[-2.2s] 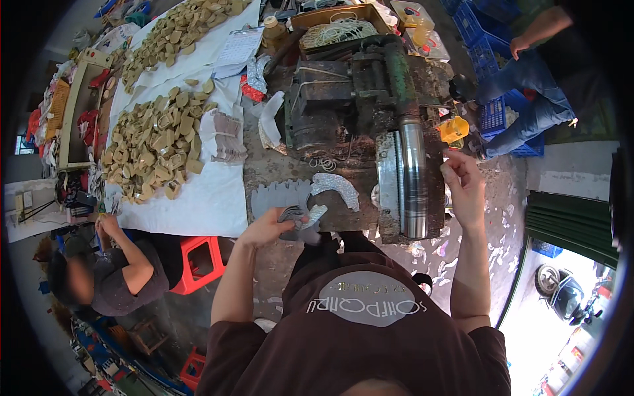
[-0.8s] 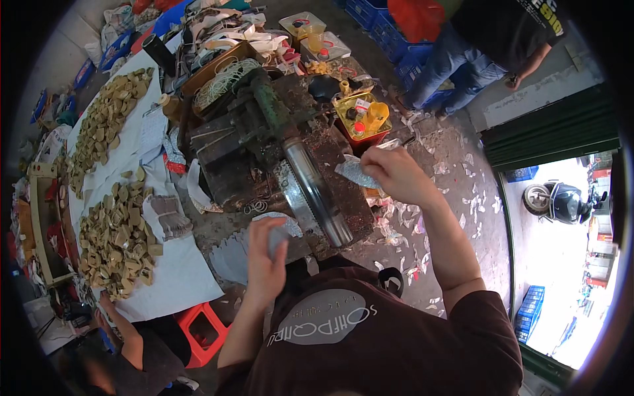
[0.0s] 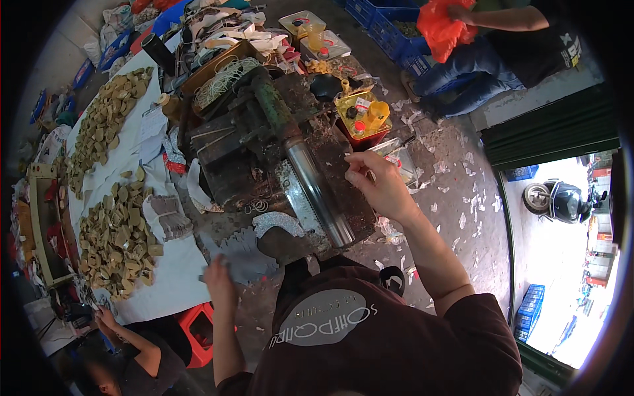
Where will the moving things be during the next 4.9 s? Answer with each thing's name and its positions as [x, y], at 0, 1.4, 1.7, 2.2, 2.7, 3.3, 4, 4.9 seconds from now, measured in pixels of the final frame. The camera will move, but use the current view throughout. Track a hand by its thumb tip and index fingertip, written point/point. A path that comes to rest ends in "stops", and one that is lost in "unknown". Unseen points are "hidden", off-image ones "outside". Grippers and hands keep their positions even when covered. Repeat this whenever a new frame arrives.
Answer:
stack of curved silver-grey fabric pieces: hidden [256, 241] [242, 226] [310, 224] [276, 237] [233, 253] [260, 232] [278, 233]
curved silver-grey fabric piece: [226, 255] [217, 268] [217, 268] [217, 268] hidden hidden hidden hidden
curved silver-grey fabric piece: hidden hidden [324, 180] [339, 178] [220, 262] [215, 267] stops
left hand: [226, 276]/[226, 262] [261, 238]/[283, 205] [260, 221]/[264, 212] [304, 239]/[303, 212] [228, 285]/[228, 266] [229, 252]/[240, 228] [269, 231]/[277, 201] [276, 244]/[275, 223]
right hand: [351, 176]/[348, 160] [288, 233]/[288, 224] [337, 183]/[339, 175] [347, 173]/[344, 162] [359, 168]/[356, 151] [300, 233]/[292, 215] [288, 228]/[288, 222] [348, 173]/[343, 156]

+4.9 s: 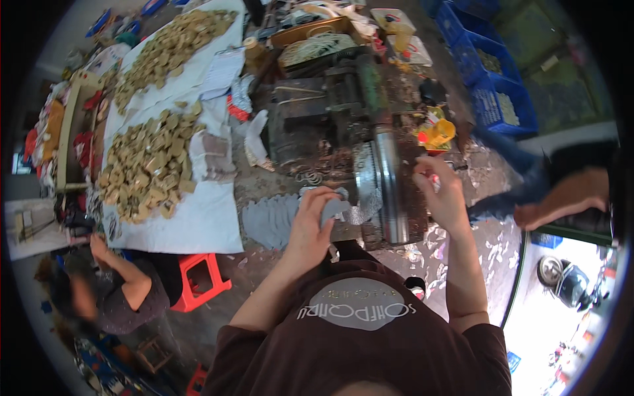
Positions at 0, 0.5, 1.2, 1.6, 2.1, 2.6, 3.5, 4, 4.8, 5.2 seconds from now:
stack of curved silver-grey fabric pieces: [334, 209] [326, 209] [312, 210] [318, 199] [378, 218] [359, 214] [312, 203] [328, 199] [332, 192] [335, 191]
curved silver-grey fabric piece: [365, 203] [252, 222] [255, 222] [255, 222] [255, 222] hidden hidden hidden hidden hidden
curved silver-grey fabric piece: hidden hidden hidden [360, 190] [367, 174] [251, 224] stops
left hand: [327, 219]/[335, 198] [255, 255]/[262, 241] [318, 215]/[346, 189] [329, 197]/[334, 189] [362, 231]/[374, 201] [243, 228]/[245, 212] [314, 205]/[342, 180] [339, 198]/[358, 189] [337, 200]/[345, 175] [339, 198]/[340, 172]
right hand: [418, 176]/[420, 160] [428, 171]/[432, 154] [339, 219]/[342, 206] [377, 205]/[380, 199] [411, 184]/[411, 177] [424, 176]/[426, 158] [342, 211]/[343, 200] [360, 212]/[364, 209] [355, 207]/[364, 203] [354, 208]/[366, 209]

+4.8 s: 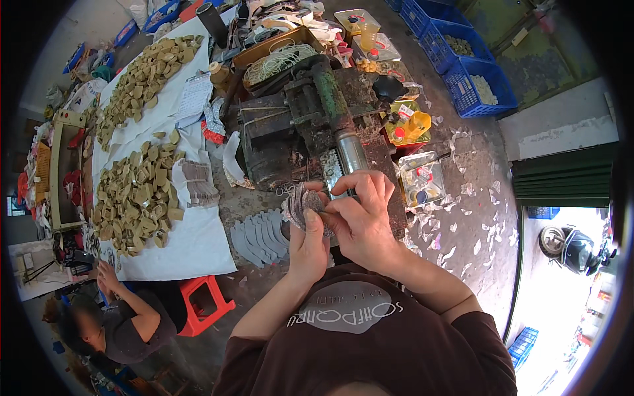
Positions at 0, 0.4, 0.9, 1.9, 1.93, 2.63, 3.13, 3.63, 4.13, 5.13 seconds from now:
stack of curved silver-grey fabric pieces: [301, 205] [303, 203] [289, 201] hidden hidden [282, 227] [311, 219] [292, 224] [289, 219] [283, 208]
curved silver-grey fabric piece: hidden hidden [324, 202] [229, 244] [229, 245] [237, 242] [237, 242] hidden hidden hidden
curved silver-grey fabric piece: hidden hidden hidden hidden hidden hidden [394, 173] [321, 212] [243, 244] [239, 245]
left hand: [305, 212]/[313, 186] [308, 210]/[307, 184] [297, 200]/[301, 184] [227, 244]/[225, 228] [226, 250]/[226, 235] [273, 234]/[283, 199] [312, 225]/[314, 203] [287, 234]/[294, 210] [253, 273]/[258, 263] [294, 208]/[299, 196]
right hand: [325, 216]/[333, 210] [325, 217]/[335, 217] [349, 201]/[353, 197] [404, 168]/[407, 151] [405, 167]/[408, 150] [309, 237]/[305, 218] [401, 176]/[402, 173] [388, 181]/[388, 165] [392, 173]/[392, 159] [373, 189]/[375, 182]

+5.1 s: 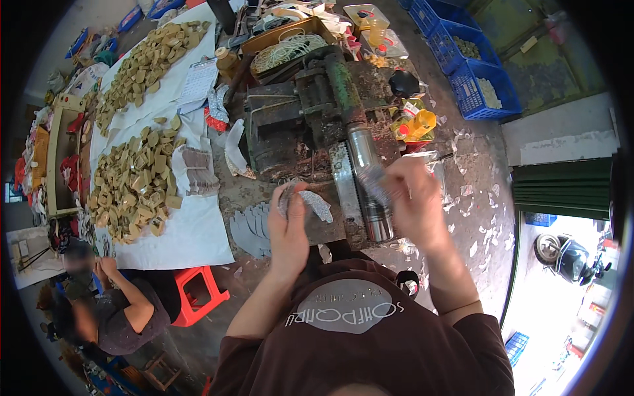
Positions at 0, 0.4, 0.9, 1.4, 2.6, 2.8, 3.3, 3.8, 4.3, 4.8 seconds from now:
stack of curved silver-grey fabric pieces: [289, 199] [360, 216] [322, 241] [336, 235] [259, 239] [248, 239] [298, 213] [286, 198] [353, 211] [352, 210]
curved silver-grey fabric piece: [373, 183] [344, 171] [346, 195] [347, 198] [241, 235] stops
curved silver-grey fabric piece: hidden hidden hidden hidden hidden hidden hidden [397, 169] [401, 180] [345, 168]
left hand: [301, 200]/[306, 187] [349, 230]/[354, 198] [309, 250]/[331, 227] [317, 236]/[333, 213] [255, 252]/[257, 243] [237, 228]/[250, 212] [295, 227]/[308, 177] [303, 204]/[307, 194] [346, 223]/[351, 196] [340, 220]/[351, 197]
right hand: [384, 184]/[387, 177] [392, 179]/[391, 173] [399, 172]/[400, 157] [397, 176]/[399, 162] [405, 174]/[408, 164] [384, 196]/[386, 181] [327, 221]/[327, 210] [414, 172]/[411, 169] [416, 179]/[415, 178] [399, 179]/[398, 172]

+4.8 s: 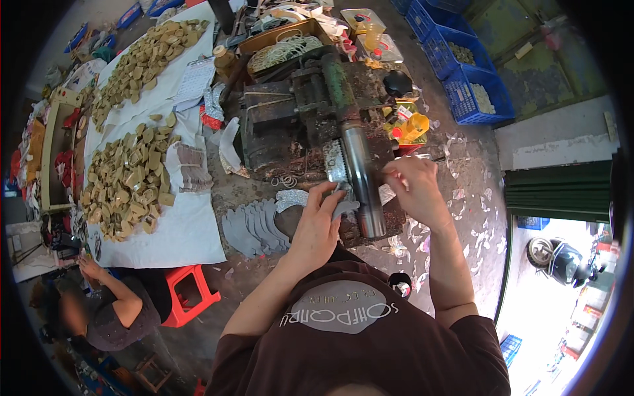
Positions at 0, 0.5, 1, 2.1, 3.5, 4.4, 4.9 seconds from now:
stack of curved silver-grey fabric pieces: [345, 208] hidden hidden [313, 210] [287, 220] [353, 214] hidden
curved silver-grey fabric piece: [338, 166] [240, 235] [233, 232] [233, 232] hidden hidden hidden
curved silver-grey fabric piece: hidden hidden hidden [398, 171] [233, 234] [233, 234] hidden
curved silver-grey fabric piece: hidden hidden hidden hidden hidden [384, 191] [237, 227]
left hand: [332, 218]/[343, 195] [234, 243]/[240, 225] [262, 259]/[272, 249] [314, 213]/[316, 197] [277, 223]/[305, 189] [338, 227]/[348, 198] [235, 228]/[237, 209]
right hand: [391, 177]/[390, 171] [407, 167]/[407, 157] [397, 167]/[398, 157] [411, 171]/[410, 169] [319, 226]/[318, 209] [390, 184]/[388, 178] [397, 172]/[399, 153]

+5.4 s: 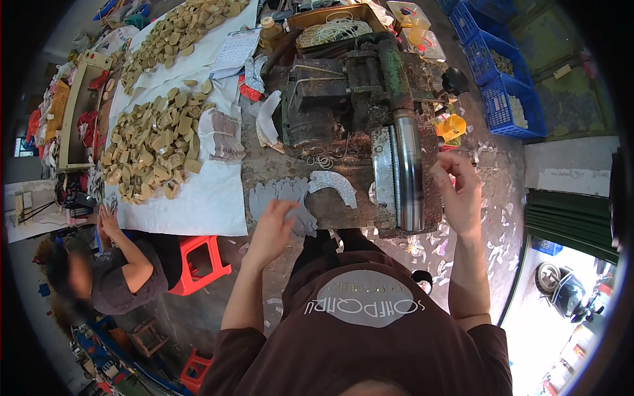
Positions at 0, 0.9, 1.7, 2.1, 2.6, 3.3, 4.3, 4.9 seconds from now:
stack of curved silver-grey fabric pieces: hidden [327, 171] hidden hidden [339, 195] [362, 183] [333, 221] [295, 228]
curved silver-grey fabric piece: hidden [419, 171] [316, 181] [262, 207] [262, 207] [262, 207] [262, 207] hidden
curved silver-grey fabric piece: hidden hidden hidden hidden hidden hidden [382, 178] [315, 188]
left hand: [292, 220]/[297, 209] [337, 175]/[351, 169] [282, 195]/[292, 173] [293, 238]/[302, 227] [329, 194]/[352, 170] [360, 189]/[385, 168] [330, 221]/[350, 202] [291, 218]/[305, 202]
right hand: [433, 171]/[436, 156] [420, 185]/[426, 178] [435, 172]/[439, 155] [435, 168]/[438, 153] [369, 206]/[371, 186] [378, 188]/[388, 183] [429, 169]/[433, 151] [437, 169]/[440, 154]

